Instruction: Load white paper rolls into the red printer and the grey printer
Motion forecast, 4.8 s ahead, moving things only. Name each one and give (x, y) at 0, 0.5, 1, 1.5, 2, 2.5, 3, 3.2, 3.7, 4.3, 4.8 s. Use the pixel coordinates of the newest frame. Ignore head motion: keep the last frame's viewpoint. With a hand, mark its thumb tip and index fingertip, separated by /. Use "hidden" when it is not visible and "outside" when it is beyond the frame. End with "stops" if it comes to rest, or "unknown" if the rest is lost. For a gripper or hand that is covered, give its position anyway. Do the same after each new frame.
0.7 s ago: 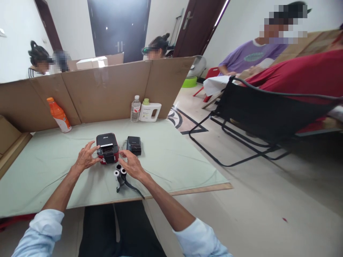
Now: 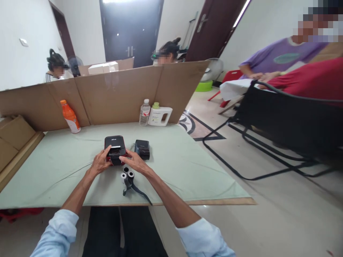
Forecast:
red and black printer: (115, 150) (81, 152) (79, 155) stops
small grey printer: (142, 149) (142, 149) (139, 148) (133, 147) (115, 151) stops
left hand: (110, 161)/(110, 145) (78, 165)/(77, 150) (109, 157)/(114, 146) (128, 157)/(131, 150) (110, 161)/(109, 150) (112, 160)/(109, 150) (112, 161)/(112, 153) stops
right hand: (119, 157)/(118, 151) (82, 164)/(83, 156) (134, 141)/(138, 133) (134, 147)/(135, 146) (122, 155)/(120, 150) (122, 160)/(120, 152) stops

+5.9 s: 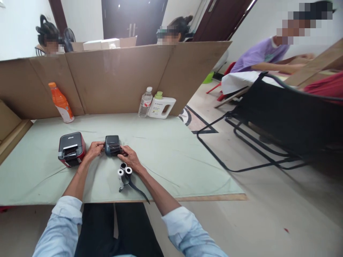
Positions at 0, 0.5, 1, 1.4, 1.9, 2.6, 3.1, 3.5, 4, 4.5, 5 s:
left hand: (104, 147)/(107, 145) (105, 143)/(104, 143) (104, 142)/(105, 141) (105, 141)/(106, 139) (106, 141)/(105, 136) (106, 141)/(106, 142) (107, 143)/(106, 137) (107, 143)/(107, 138) (107, 143)/(106, 136) (110, 142)/(109, 134) (106, 140)/(106, 140)

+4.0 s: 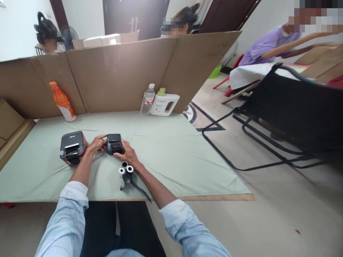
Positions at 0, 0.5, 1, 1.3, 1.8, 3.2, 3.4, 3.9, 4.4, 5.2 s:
paper roll with short dark tail: (122, 173) (122, 173) (122, 173) (122, 173) (122, 173) (122, 173) (122, 173) (122, 173) (122, 173) (110, 168)
paper roll with long dark tail: hidden hidden hidden (114, 144) (114, 144) (116, 135) (126, 136) (142, 162) (135, 165) (131, 162)
left hand: (108, 142)/(108, 135) (110, 140)/(110, 132) (107, 138)/(107, 138) (109, 151)/(111, 146) (109, 151)/(111, 145) unknown
right hand: (114, 154)/(118, 139) (113, 153)/(118, 138) (116, 149)/(117, 141) (117, 148)/(116, 141) (117, 148)/(117, 142) (118, 133)/(118, 131) (134, 136)/(132, 134) (142, 166)/(140, 155) (143, 170)/(138, 168) (134, 166)/(130, 164)

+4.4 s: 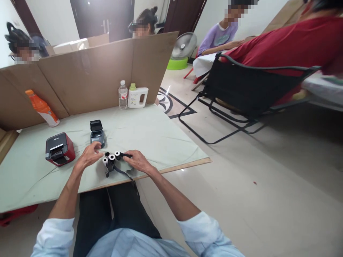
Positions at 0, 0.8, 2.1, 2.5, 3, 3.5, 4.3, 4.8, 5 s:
paper roll with short dark tail: (106, 163) (96, 162) (95, 135) (96, 134) (96, 134) (97, 136) hidden hidden hidden
left hand: (104, 153)/(104, 146) (99, 160)/(99, 158) (94, 136)/(96, 135) (95, 136)/(97, 134) (95, 135)/(97, 133) (93, 136)/(96, 135) (91, 146)/(95, 133) (97, 150)/(96, 137) (97, 150)/(96, 137)
right hand: (124, 158)/(121, 158) (116, 156)/(114, 156) (98, 142)/(97, 141) (99, 142)/(98, 141) (98, 142)/(96, 140) (99, 144)/(97, 142) (102, 147)/(97, 145) stops

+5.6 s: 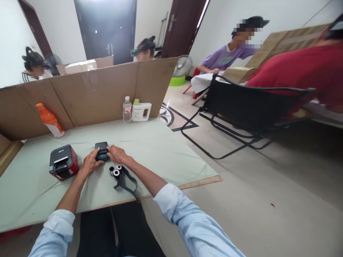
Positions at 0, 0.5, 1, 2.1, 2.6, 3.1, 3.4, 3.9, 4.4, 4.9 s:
red and black printer: (64, 162) (64, 162) (64, 162) (77, 160) (98, 156) (96, 152) (96, 152) (99, 150) stops
small grey printer: (102, 151) (120, 142) (131, 146) stops
left hand: (101, 162)/(99, 149) (116, 152)/(118, 139) (127, 156)/(129, 144) (76, 164)/(74, 158) (99, 160)/(92, 148) (98, 163)/(92, 152) (95, 165)/(93, 155) (91, 159)/(93, 155) (92, 151)/(93, 147) (92, 156)/(94, 152)
right hand: (107, 155)/(106, 152) (125, 147)/(123, 139) (136, 150)/(136, 143) (82, 166)/(81, 162) (104, 158)/(101, 155) (104, 158)/(101, 153) (106, 157)/(103, 151) (106, 153)/(103, 150) stops

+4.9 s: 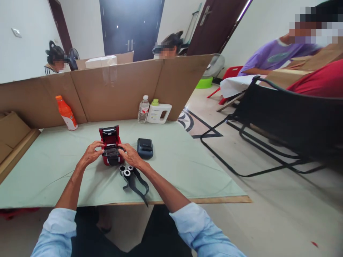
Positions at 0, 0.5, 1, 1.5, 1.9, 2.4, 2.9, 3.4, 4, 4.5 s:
thin dark paper roll: (122, 169) (122, 169) (122, 169) (122, 169) (122, 169) (122, 169) hidden hidden (124, 166) (115, 170)
paper roll with wide black strip: (111, 151) (112, 151) (112, 151) (111, 145) (109, 135) (108, 125) (102, 168) (154, 166) (144, 169) (141, 168)
left hand: (104, 151)/(106, 147) (101, 147)/(102, 138) (106, 155)/(113, 150) (107, 144)/(108, 149) (113, 145)/(113, 143) (111, 136)/(110, 137) (94, 163)/(101, 161) (146, 161)/(155, 159) (125, 163)/(131, 156) (115, 173)/(119, 170)
right hand: (119, 150)/(116, 146) (119, 149)/(116, 145) (116, 159)/(111, 149) (114, 144)/(113, 146) (110, 132)/(112, 136) (108, 124)/(110, 123) (114, 173)/(111, 176) (153, 164)/(150, 156) (145, 170)/(142, 166) (142, 171)/(140, 170)

